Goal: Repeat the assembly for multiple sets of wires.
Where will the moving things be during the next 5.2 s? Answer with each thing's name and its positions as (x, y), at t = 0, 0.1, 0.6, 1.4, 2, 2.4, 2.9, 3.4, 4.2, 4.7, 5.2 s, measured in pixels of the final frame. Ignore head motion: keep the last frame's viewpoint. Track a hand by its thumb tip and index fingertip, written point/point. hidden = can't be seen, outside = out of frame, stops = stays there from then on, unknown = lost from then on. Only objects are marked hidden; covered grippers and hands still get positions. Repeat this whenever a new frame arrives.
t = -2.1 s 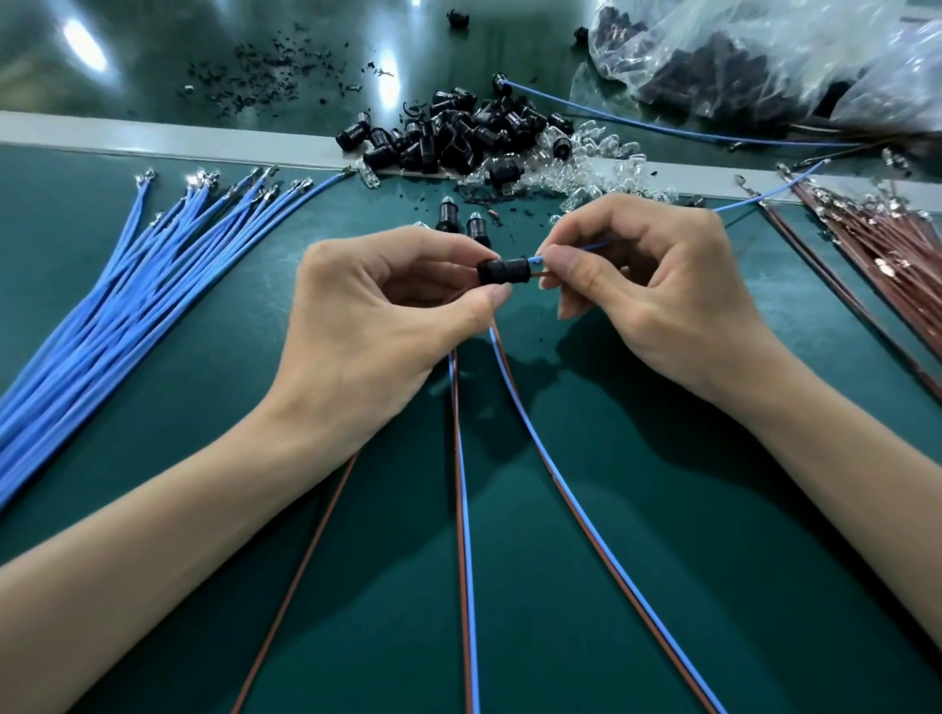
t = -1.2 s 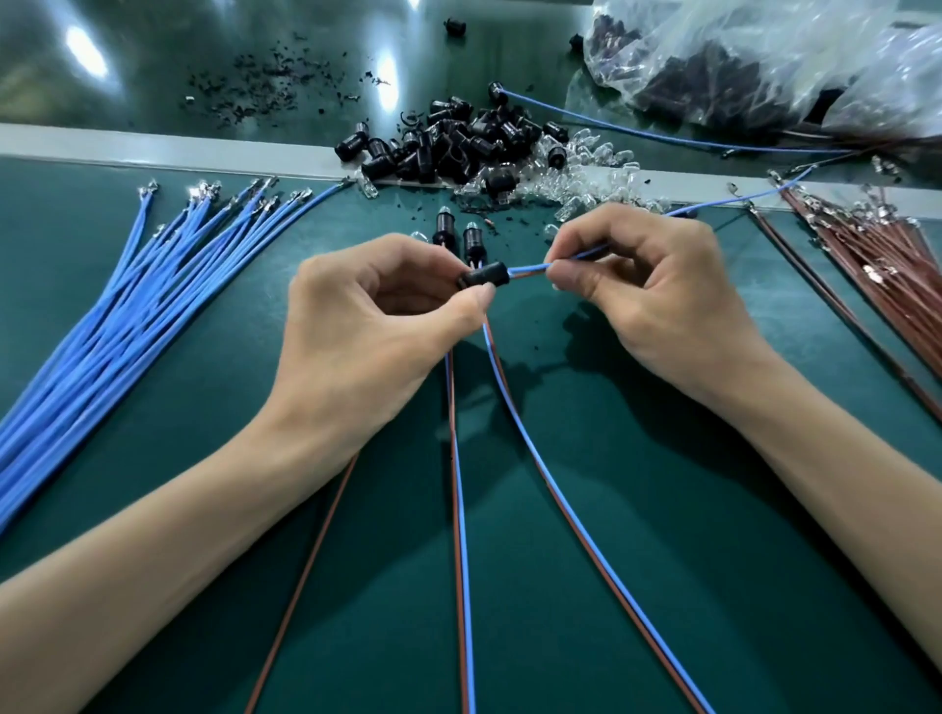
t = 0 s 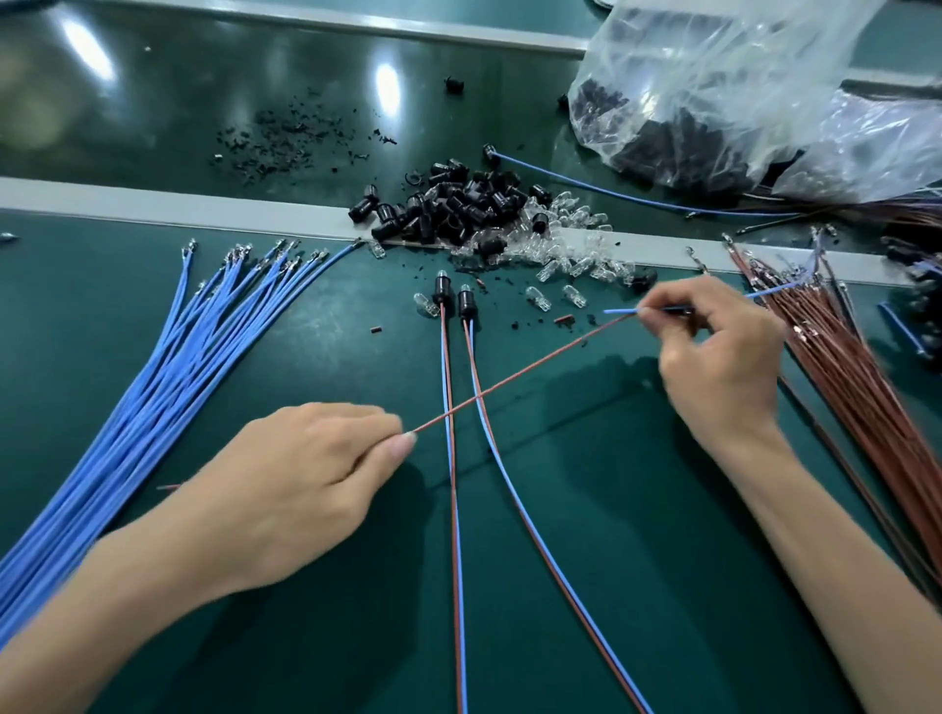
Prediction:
black lamp socket: (337, 425) (328, 428) (284, 442) (381, 335) (381, 335) (381, 335) (381, 335) hidden hidden hidden hidden
black lamp socket: (490, 246) (490, 246) (490, 246) (490, 246) (490, 246) (490, 246) (496, 245) (456, 250) (475, 316) (482, 328) (493, 336)
blue wire with metal terminal: (729, 300) (740, 310) (759, 303) (741, 299) (708, 298) (698, 299) (700, 303) (692, 304) (688, 318) (677, 322) (668, 323)
brown wire with metal terminal: (486, 392) (509, 388) (546, 354) (565, 354) (511, 376) stops
left hand: (421, 430)/(362, 470) (369, 450)/(323, 486) (323, 436)/(310, 433) (597, 313)/(589, 309) (552, 299)/(551, 300) (539, 312)/(541, 318) (505, 249)/(496, 230) (462, 254)/(470, 215) (488, 330)/(484, 298) (498, 348)/(491, 314) (507, 350)/(492, 324)
right hand: (640, 313)/(635, 311) (668, 318)/(664, 316) (706, 300)/(703, 298) (617, 309)/(614, 308) (579, 301)/(587, 298) (572, 308)/(576, 306) (578, 300)/(584, 301) (575, 303)/(577, 304) (561, 306)/(567, 313) (563, 313)/(566, 321) (549, 320)/(548, 327)

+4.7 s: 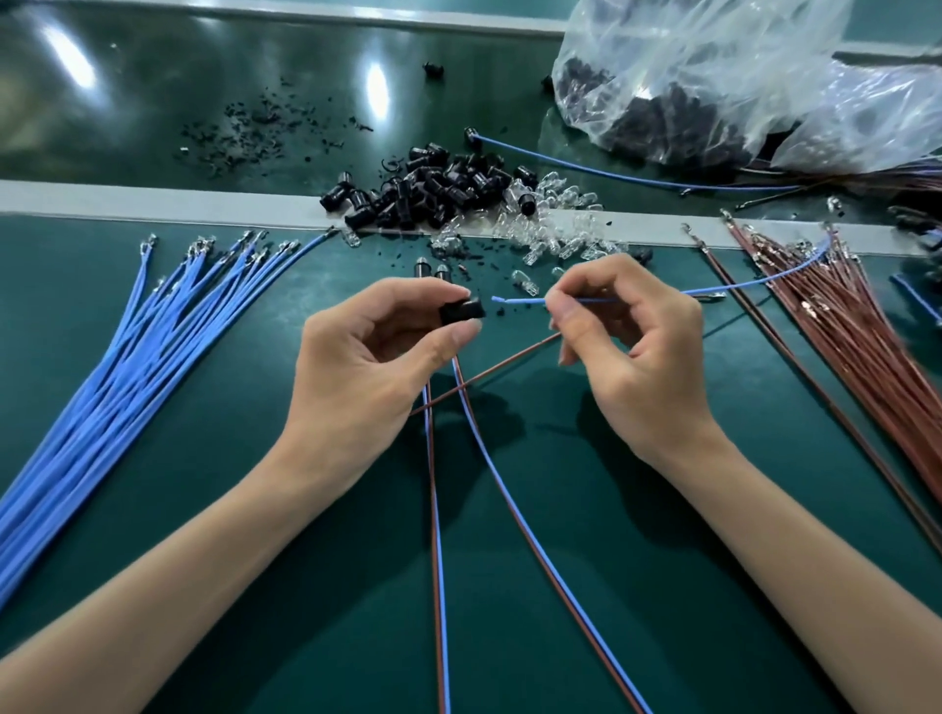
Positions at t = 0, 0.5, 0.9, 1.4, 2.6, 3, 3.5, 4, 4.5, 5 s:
black lamp socket: (461, 311) (474, 319) (479, 327) (474, 323) (437, 310) (467, 334) (398, 282) (445, 312) (433, 307) (452, 328)
blue wire with metal terminal: (677, 294) (668, 296) (657, 300) (642, 280) (562, 300) (498, 327) (388, 291) (465, 306) (451, 300) (421, 346)
brown wire with metal terminal: (497, 367) (497, 367) (497, 367) (497, 367) (497, 367) (497, 367) (484, 384) (614, 304) (648, 299) (644, 234)
left hand: (480, 333)/(470, 295) (489, 334)/(472, 306) (496, 341)/(479, 313) (494, 333)/(472, 312) (451, 317)/(438, 296) (477, 339)/(464, 322) (406, 280)/(387, 283) (457, 315)/(434, 308) (450, 316)/(424, 301) (464, 339)/(460, 320)
right hand: (551, 292)/(553, 300) (535, 301)/(535, 307) (518, 310)/(514, 321) (539, 303)/(535, 302) (547, 289)/(555, 273) (520, 315)/(518, 291) (483, 365)/(481, 370) (479, 330)/(478, 329) (540, 292)/(530, 308) (538, 298)/(530, 302)

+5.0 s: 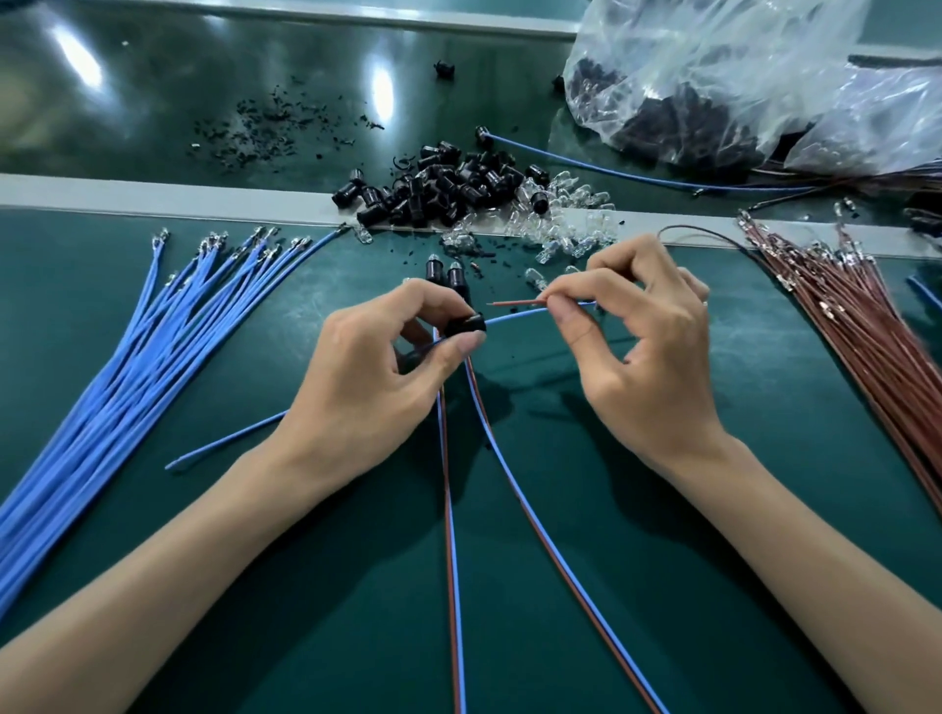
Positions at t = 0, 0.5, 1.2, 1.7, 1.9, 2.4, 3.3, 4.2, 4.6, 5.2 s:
black lamp socket: (465, 325) (469, 328) (476, 335) (473, 331) (481, 334) (485, 331) (488, 342) (475, 333) (480, 346) (483, 346)
blue wire with metal terminal: (434, 343) (425, 354) (431, 354) (429, 354) (433, 357) (440, 349) (449, 354) (438, 350) (442, 360) (445, 363)
left hand: (477, 336)/(473, 317) (484, 338)/(479, 317) (491, 340)/(484, 324) (485, 334)/(481, 327) (492, 335)/(489, 326) (490, 340)/(484, 323) (499, 348)/(493, 335) (485, 336)/(483, 334) (493, 349)/(487, 348) (496, 348)/(489, 346)
right hand: (553, 296)/(544, 300) (542, 306)/(533, 310) (527, 310)/(529, 310) (525, 320)/(526, 322) (531, 311)/(532, 319) (539, 315)/(540, 320) (520, 330)/(520, 333) (529, 332)/(526, 330) (522, 335)/(521, 339) (519, 335)/(518, 336)

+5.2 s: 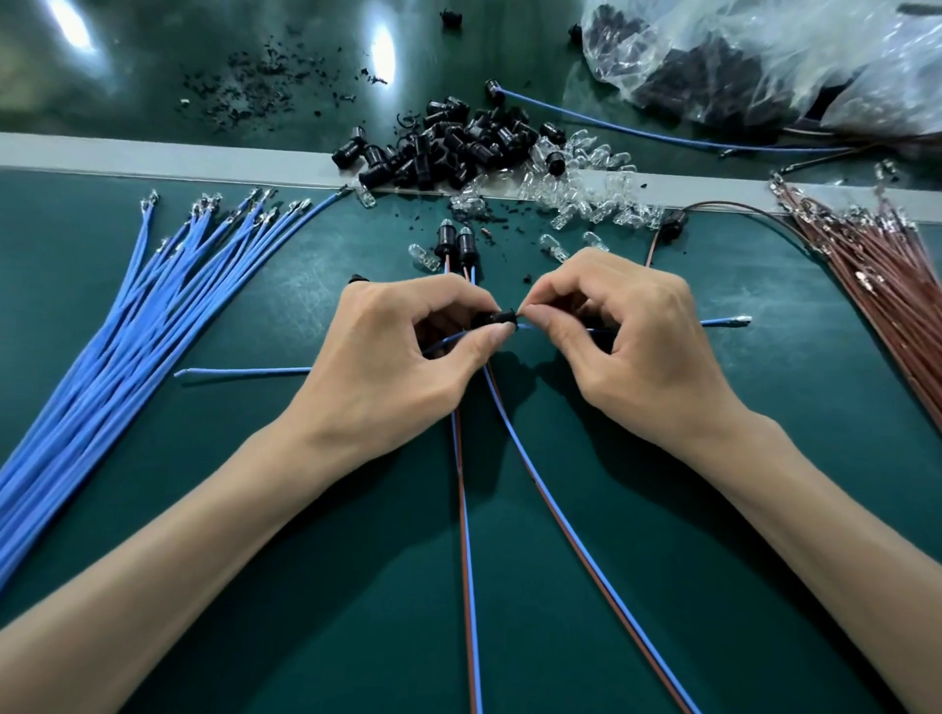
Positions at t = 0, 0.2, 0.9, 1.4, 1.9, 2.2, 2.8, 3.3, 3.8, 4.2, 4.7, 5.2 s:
black lamp socket: (495, 319) (496, 316) (495, 319) (497, 319) (483, 315) (475, 314) (489, 328) (562, 384) (576, 412) (476, 298) (523, 363) (479, 298)
blue wire with metal terminal: (453, 337) (454, 334) (456, 333) (457, 336) (451, 328) (447, 331) (453, 345) (528, 383) (601, 430) (508, 276) (550, 371) (509, 304)
brown wire with metal terminal: (680, 210) (679, 208) (683, 208) (681, 210) (692, 197) (680, 168) (658, 116) stops
brown wire with metal terminal: hidden hidden hidden hidden hidden hidden (864, 290) (611, 293) (559, 304) (615, 222) (644, 143) (741, 116)
brown wire with metal terminal: hidden hidden hidden hidden hidden hidden hidden (855, 711) (782, 581) (736, 499) stops
left hand: (508, 321)/(501, 319) (506, 322)/(503, 311) (506, 324)/(505, 315) (509, 324)/(505, 313) (496, 321)/(492, 313) (485, 319)/(480, 313) (500, 334)/(493, 325) (564, 402)/(581, 379) (580, 429)/(594, 417) (493, 319)/(507, 327) (538, 387)/(538, 378) (492, 305)/(490, 292)
right hand: (532, 307)/(531, 309) (529, 310)/(531, 315) (528, 311)/(531, 322) (531, 303)/(533, 316) (548, 295)/(549, 303) (859, 35)/outside (797, 220)/(833, 214) (510, 71)/(508, 78) (605, 86)/(638, 59) (741, 128)/(765, 118) (524, 264)/(495, 287) (616, 186)/(613, 201)

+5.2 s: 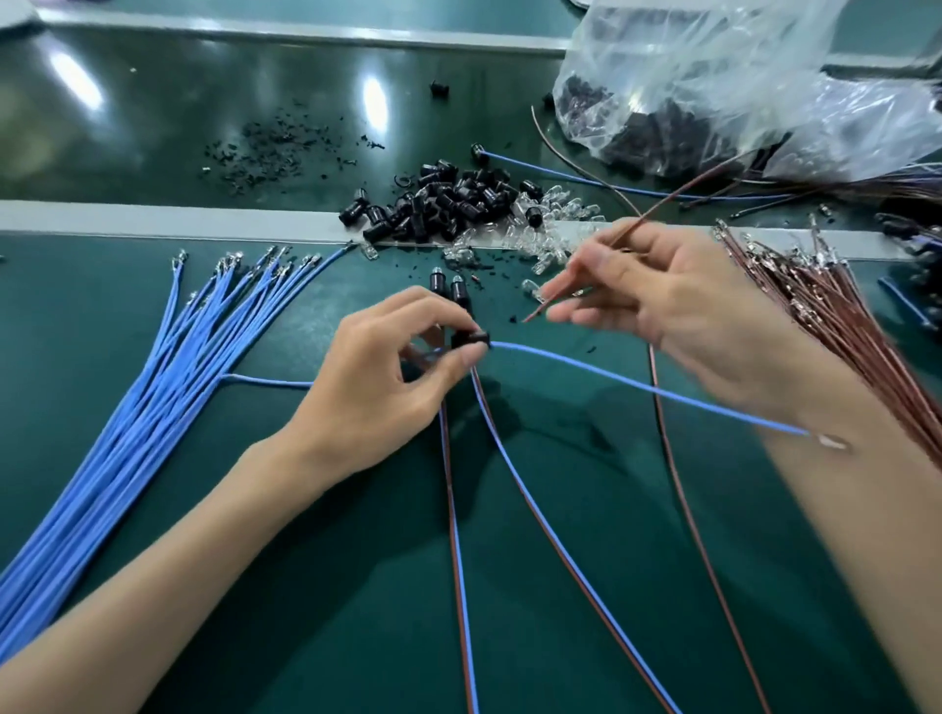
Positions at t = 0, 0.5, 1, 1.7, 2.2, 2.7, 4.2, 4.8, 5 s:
black lamp socket: (469, 340) (443, 327) (458, 342) stops
blue wire with metal terminal: (496, 345) (471, 328) (483, 339) (459, 346) (457, 353) (438, 350) (421, 366) (448, 349) (442, 354)
brown wire with metal terminal: (670, 197) (678, 195) (612, 284) (607, 292) (607, 294) (613, 302) (597, 293) (587, 284) (574, 292)
left hand: (481, 346)/(479, 335) (453, 332)/(449, 316) (470, 344)/(465, 331) (473, 346)/(471, 334) (485, 356)/(476, 327) (478, 349)/(461, 318) (484, 364)/(473, 312) (480, 350)/(468, 314) (474, 350)/(475, 326)
right hand: (578, 248)/(576, 261) (562, 250)/(585, 245) (498, 316)/(518, 311) (488, 320)/(505, 323) (487, 324)/(507, 327) (495, 320)/(519, 320) (474, 334)/(494, 338) (551, 277)/(544, 295) (511, 305)/(509, 312)

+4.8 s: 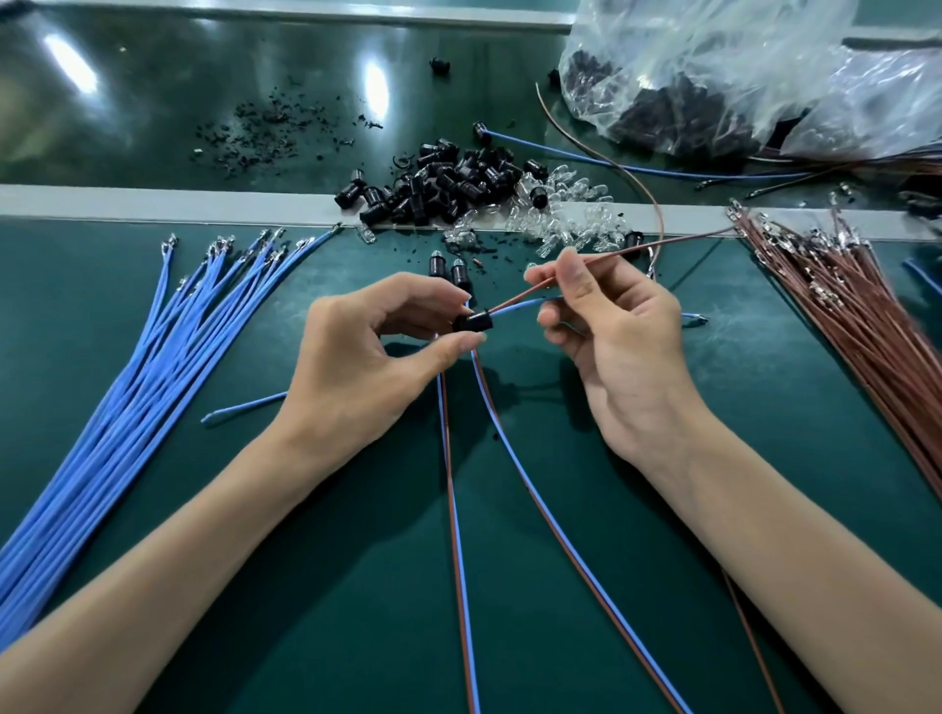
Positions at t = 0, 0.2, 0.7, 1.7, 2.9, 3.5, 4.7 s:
black lamp socket: (471, 322) (467, 325) (470, 329) (457, 324) (441, 323) (436, 317) (438, 310)
blue wire with metal terminal: (449, 331) (443, 337) (446, 343) (443, 336) (432, 331) (428, 329) (407, 332)
brown wire with metal terminal: (596, 261) (583, 270) (540, 295) (482, 316) (409, 342) (406, 342) (402, 336)
bundle of brown wires: (861, 327) (861, 327) (861, 327) (861, 327) (861, 327) (916, 416) (782, 416)
left hand: (483, 333)/(470, 294) (476, 333)/(478, 308) (476, 332)/(477, 320) (467, 328)/(463, 321) (456, 323)/(444, 327) (451, 317)/(442, 324) (451, 313)/(450, 308)
right hand: (558, 254)/(551, 274) (515, 285)/(513, 292) (499, 289)/(497, 308) (505, 288)/(512, 307) (726, 202)/(781, 204) (754, 274)/(783, 246) (500, 296)/(480, 267)

